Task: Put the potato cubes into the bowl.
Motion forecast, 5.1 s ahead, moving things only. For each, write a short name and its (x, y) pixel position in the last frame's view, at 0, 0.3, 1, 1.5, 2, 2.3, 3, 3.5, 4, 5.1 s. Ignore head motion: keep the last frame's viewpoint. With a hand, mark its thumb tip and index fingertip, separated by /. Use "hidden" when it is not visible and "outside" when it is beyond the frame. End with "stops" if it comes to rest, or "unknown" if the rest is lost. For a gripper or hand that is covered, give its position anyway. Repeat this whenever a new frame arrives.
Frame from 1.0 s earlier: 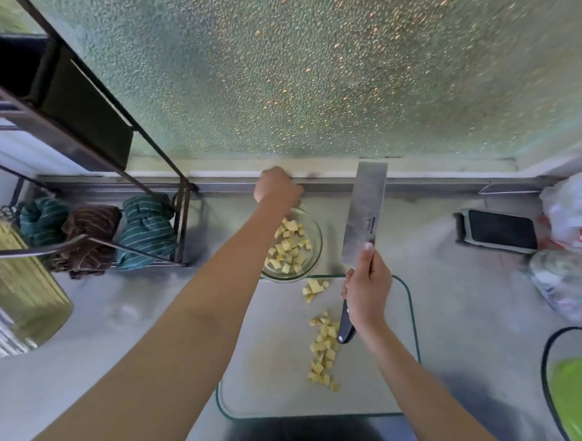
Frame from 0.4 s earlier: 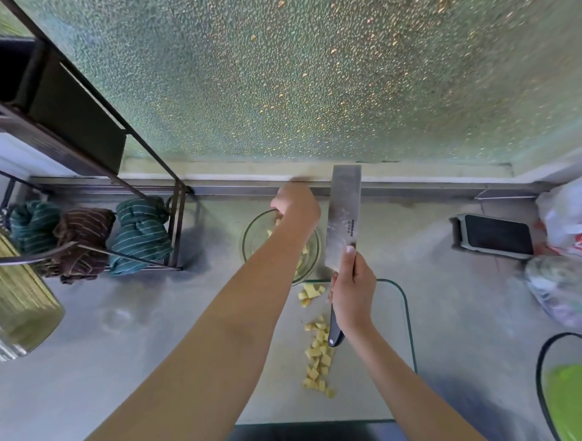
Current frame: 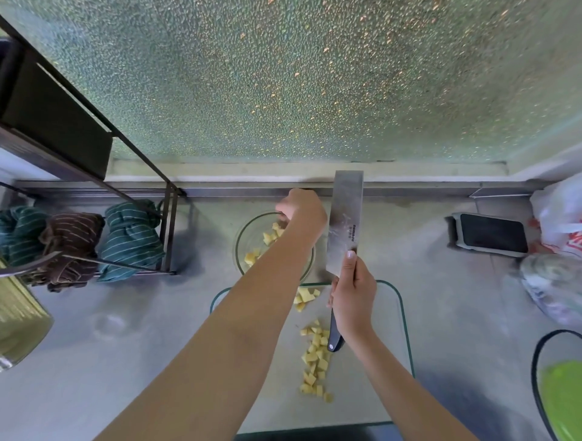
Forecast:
cleaver with black handle: (343, 256) (339, 258) (358, 301) (373, 335) (363, 350) (351, 375) (330, 394) (313, 325) (289, 286) (354, 345)
pile of potato cubes: (316, 356) (316, 356) (316, 356) (316, 378) (319, 367) (313, 365) hidden hidden hidden (272, 267)
left hand: (302, 212)/(302, 205) (303, 204)/(309, 196) (273, 271)/(275, 266) (330, 329)/(325, 298) (329, 414)/(307, 348) (327, 374)/(286, 327) (326, 349)/(321, 322) (311, 273)/(317, 253) (280, 236)/(280, 223) (324, 412)/(300, 388)
right hand: (350, 251)/(341, 279) (346, 252)/(336, 280) (364, 285)/(360, 317) (377, 335)/(378, 344) (361, 354)/(373, 358) (351, 368)/(349, 378) (336, 377)/(323, 406) (322, 306)/(308, 338) (295, 260)/(293, 290) (345, 344)/(361, 341)

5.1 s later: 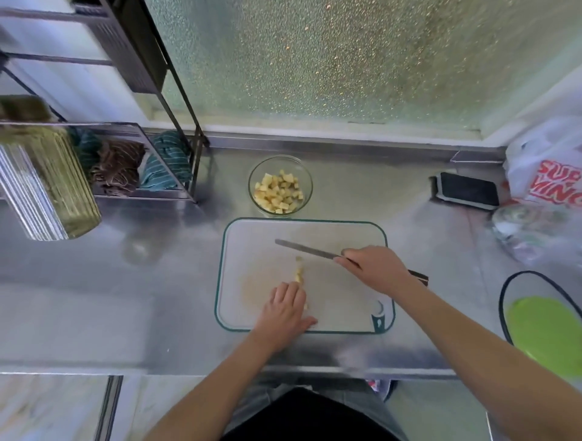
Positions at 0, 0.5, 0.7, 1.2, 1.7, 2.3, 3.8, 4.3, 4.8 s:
cleaver with black handle: (344, 260) (338, 279) (344, 289) (315, 316) (323, 304) (316, 213) (324, 324) (315, 332) (311, 273)
left hand: (316, 320)/(297, 298) (286, 283)/(267, 280) (290, 280)/(279, 261) (305, 285)/(292, 265) (332, 284)/(306, 255) (270, 191)/(259, 188) (312, 288)/(289, 265) (329, 294)/(301, 266) (329, 242)/(300, 207)
right hand: (336, 255)/(350, 260) (331, 272)/(341, 286) (346, 274)/(344, 301) (316, 299)/(305, 322) (323, 297)/(309, 291) (318, 186)/(313, 216) (327, 309)/(317, 329) (315, 324)/(304, 335) (308, 269)/(295, 280)

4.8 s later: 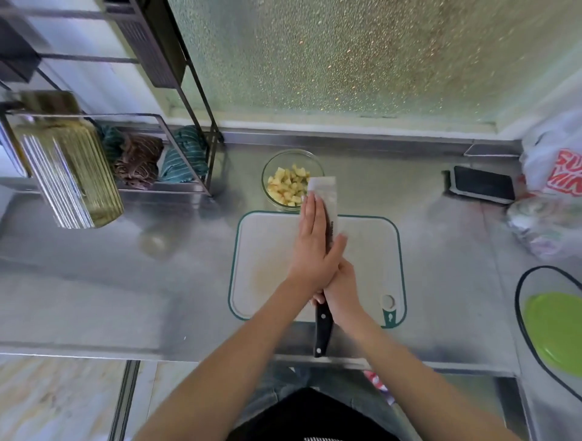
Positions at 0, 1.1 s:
cleaver with black handle: (324, 261) (329, 201)
left hand: (341, 229)/(313, 196) (296, 195)/(293, 181)
right hand: (320, 257)/(308, 268) (333, 176)/(332, 205)

